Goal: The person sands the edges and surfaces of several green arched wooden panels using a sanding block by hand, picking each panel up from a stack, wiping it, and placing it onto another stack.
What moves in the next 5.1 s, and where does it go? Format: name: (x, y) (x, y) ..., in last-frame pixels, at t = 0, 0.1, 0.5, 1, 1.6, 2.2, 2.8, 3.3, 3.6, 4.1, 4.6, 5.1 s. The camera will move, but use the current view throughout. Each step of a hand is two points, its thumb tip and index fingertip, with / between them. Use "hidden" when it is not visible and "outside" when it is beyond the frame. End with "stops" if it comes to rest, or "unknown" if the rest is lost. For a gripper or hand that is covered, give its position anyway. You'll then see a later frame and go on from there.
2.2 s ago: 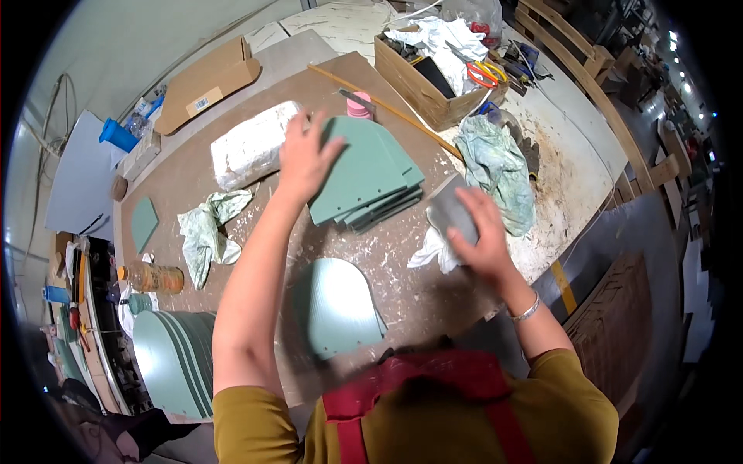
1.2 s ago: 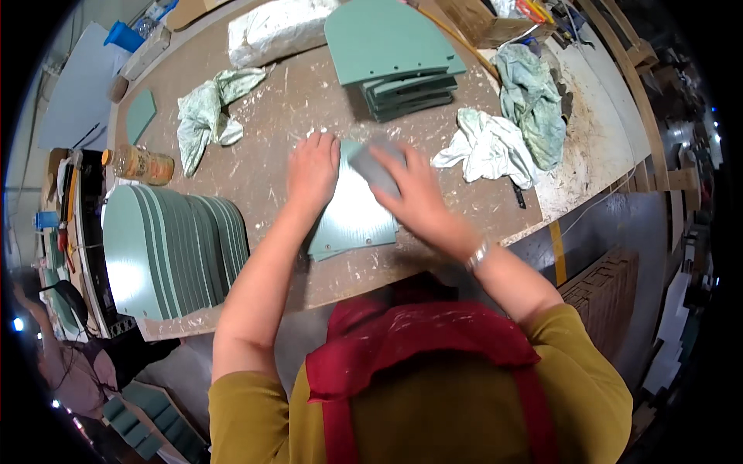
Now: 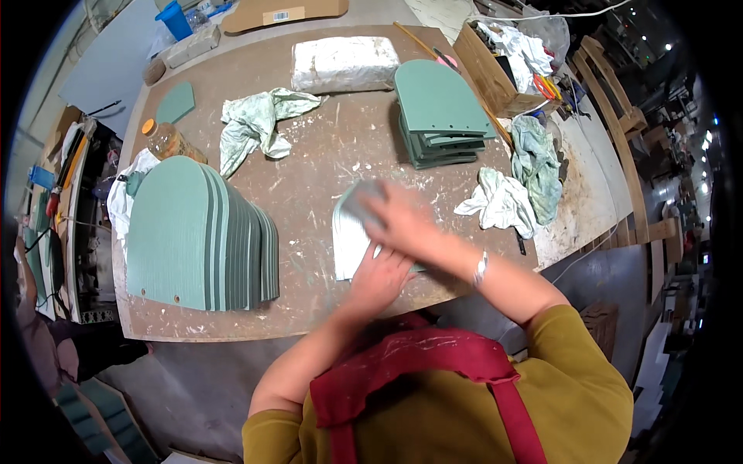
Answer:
gray sanding block: (366, 203) (377, 166) (380, 171) (383, 169) (338, 220) (420, 194) (443, 210) (429, 240) (431, 254) (381, 179) (343, 246) (359, 190)
green arched wooden panel: (376, 230) (379, 229) (379, 229) (387, 231) (380, 227) (375, 226) (394, 222) (389, 227) (384, 228) stops
left hand: (414, 277)/(416, 244) (415, 276)/(419, 244) (414, 277)/(417, 246) (419, 277)/(424, 246) (419, 276)/(422, 250) (365, 272)/(348, 256) (420, 282)/(417, 273) (388, 220)/(376, 191) (378, 223)/(370, 195) (419, 276)/(419, 244) (421, 269)/(418, 238) (408, 267)/(420, 239)
right hand: (368, 228)/(359, 199) (378, 184)/(378, 158) (379, 184)/(384, 161) (383, 184)/(391, 161) (354, 237)/(333, 222) (424, 209)/(419, 176) (453, 200)/(431, 197) (432, 255)/(422, 229) (434, 277)/(424, 247) (382, 193)/(381, 166) (360, 257)/(337, 239) (366, 212)/(352, 191)

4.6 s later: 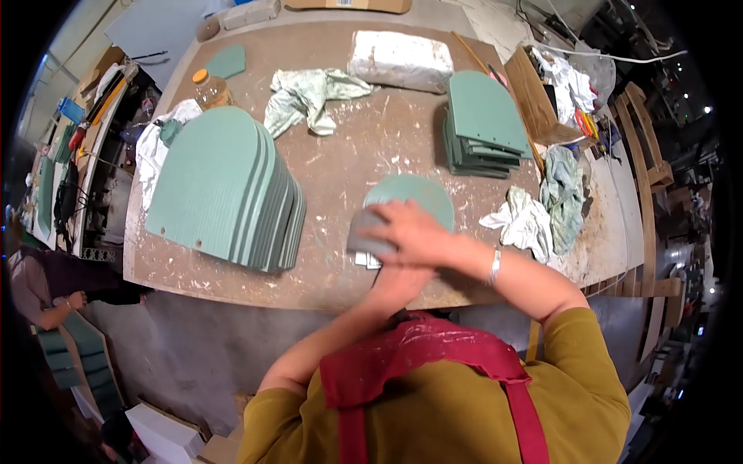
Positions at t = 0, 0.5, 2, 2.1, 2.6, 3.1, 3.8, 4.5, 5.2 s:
gray sanding block: (369, 232) (396, 181) (532, 156) (535, 116) (451, 234) (429, 237) (424, 243) (426, 204) (433, 204)
green arched wooden panel: (409, 220) (404, 222) (480, 122) (492, 98) (486, 115) stops
green arched wooden panel: (416, 224) (416, 224) (416, 224) (416, 224) (419, 225) (402, 228) (384, 221) (430, 243) (407, 222)
left hand: (436, 271)/(440, 241) (424, 267)/(442, 242) (435, 142)/(424, 131) (462, 94)/(451, 88) (374, 188)/(367, 189) (358, 174)/(356, 177) (344, 172)/(345, 174) (393, 185)/(392, 176) (421, 268)/(424, 236)
right hand: (383, 245)/(365, 223) (399, 203)/(389, 181) (543, 169)/(518, 147) (550, 107)/(529, 110) (457, 246)/(444, 233) (433, 246)/(427, 226) (420, 257)/(426, 224) (415, 223)/(429, 194) (431, 218)/(439, 191)

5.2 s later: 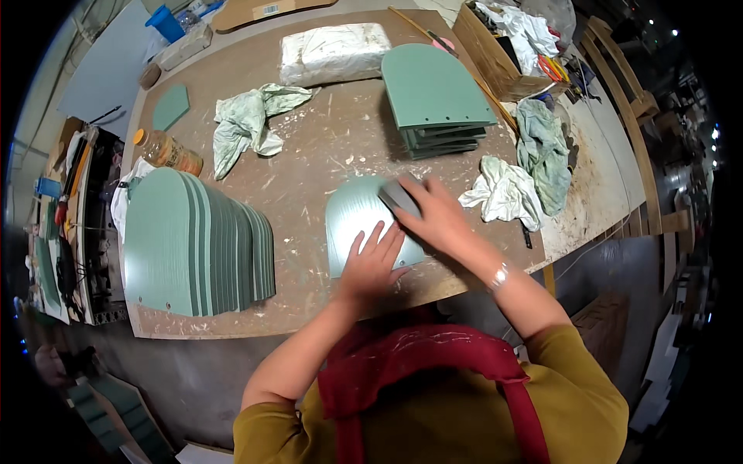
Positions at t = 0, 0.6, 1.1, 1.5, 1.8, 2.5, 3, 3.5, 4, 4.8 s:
gray sanding block: (401, 197) (341, 193) (344, 186) (373, 181) (434, 203) (316, 207) (334, 214) (391, 179) (408, 180) (430, 214)
green arched wooden panel: (371, 226) (373, 229) (372, 230) (370, 229) (376, 231) (358, 242) (376, 229) (367, 230) (382, 227) (380, 218)
left hand: (404, 265)/(399, 231) (410, 270)/(405, 235) (410, 266)/(404, 231) (408, 267)/(403, 233) (402, 267)/(403, 239) (410, 260)/(411, 229) (429, 262)/(431, 230) (407, 252)/(402, 224) (360, 232)/(330, 199) (378, 257)/(397, 227)
right hand: (401, 213)/(405, 181) (349, 213)/(340, 183) (346, 204)/(344, 177) (373, 194)/(380, 165) (430, 216)/(433, 192) (328, 228)/(312, 212) (352, 231)/(334, 218) (395, 192)/(395, 162) (410, 196)/(415, 168) (452, 206)/(424, 201)

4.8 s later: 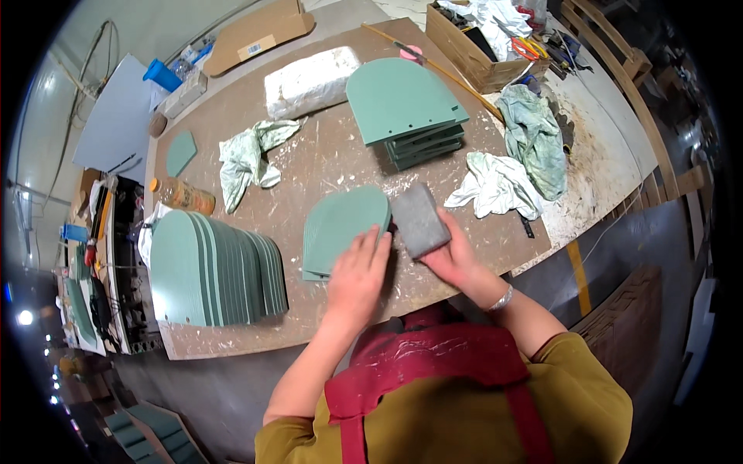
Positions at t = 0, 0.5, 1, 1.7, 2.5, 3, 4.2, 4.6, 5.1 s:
gray sanding block: (419, 219) (413, 261) (399, 223) (358, 185) (339, 203) (358, 201) (414, 249) (479, 91) (466, 87)
green arched wooden panel: (348, 231) (365, 237) (368, 235) (360, 246) (365, 247) (371, 241) (361, 250) (350, 109) (397, 97)
left hand: (371, 266)/(384, 236) (358, 215)/(342, 190) (354, 213)/(338, 191) (409, 267)/(404, 238) (415, 274)/(403, 238) (416, 273)/(422, 246) (354, 294)/(334, 273) (304, 141)/(301, 125) (358, 97)/(355, 97)
right hand: (438, 208)/(413, 207) (414, 284)/(409, 244) (399, 250)/(397, 213) (356, 206)/(353, 181) (345, 219)/(342, 194) (369, 219)/(355, 192) (413, 253)/(411, 224) (498, 83)/(476, 74) (483, 72)/(461, 72)

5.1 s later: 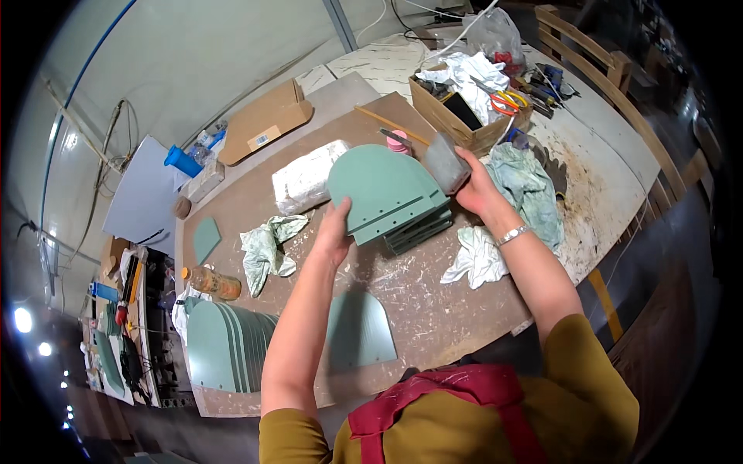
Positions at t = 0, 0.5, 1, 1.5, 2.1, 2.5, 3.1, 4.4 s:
gray sanding block: (446, 164) (483, 167) (435, 327) (415, 321) (363, 281) (346, 308) (342, 305) (413, 328)
green arched wooden panel: (381, 190) (395, 170) stops
green arched wooden panel: (359, 331) (359, 331) (387, 319) (391, 316) (392, 317) (392, 319) (388, 318) (373, 325)
left hand: (347, 196)/(348, 191) (347, 228)/(337, 215) (368, 316)/(353, 299) (372, 313)/(359, 295) (372, 311)/(350, 291) (428, 350)/(426, 329) (423, 346)/(426, 322) (382, 367)/(350, 349)
right hand: (457, 146)/(440, 148) (501, 158)/(475, 156) (439, 340)/(433, 309) (416, 334)/(414, 306) (367, 294)/(366, 267) (351, 322)/(341, 300) (351, 317)/(339, 304) (412, 327)/(407, 310)

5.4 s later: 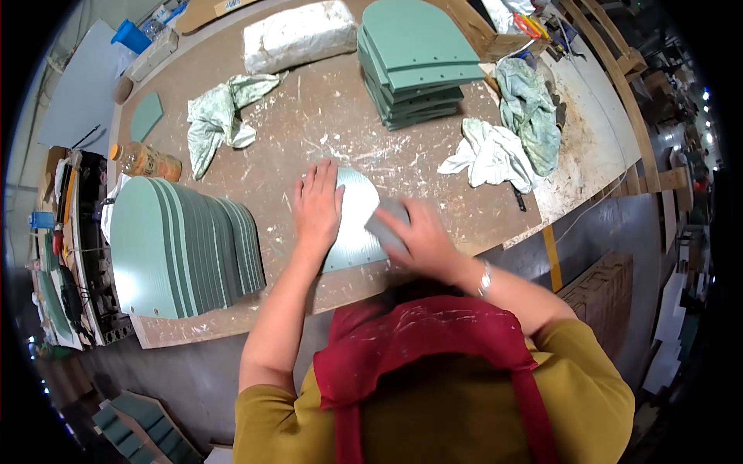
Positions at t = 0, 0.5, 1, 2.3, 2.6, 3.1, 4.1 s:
gray sanding block: (389, 224) (365, 162) (301, 239) (385, 207) (472, 178) (444, 206) (307, 236)
green arched wooden panel: (351, 220) (354, 216) (354, 216) (343, 228) (371, 41) (403, 32) (403, 32)
left hand: (340, 190)/(332, 164) (338, 185)/(332, 159) (391, 241)/(386, 218) (293, 217)/(294, 207) (284, 30)/(306, 30) outside/(308, 1) (186, 275)/(192, 264)
right hand: (388, 245)/(382, 208) (369, 185)/(370, 151) (312, 251)/(291, 235) (393, 217)/(378, 190) (489, 177)/(461, 150) (446, 203)/(433, 176) (309, 221)/(295, 234)

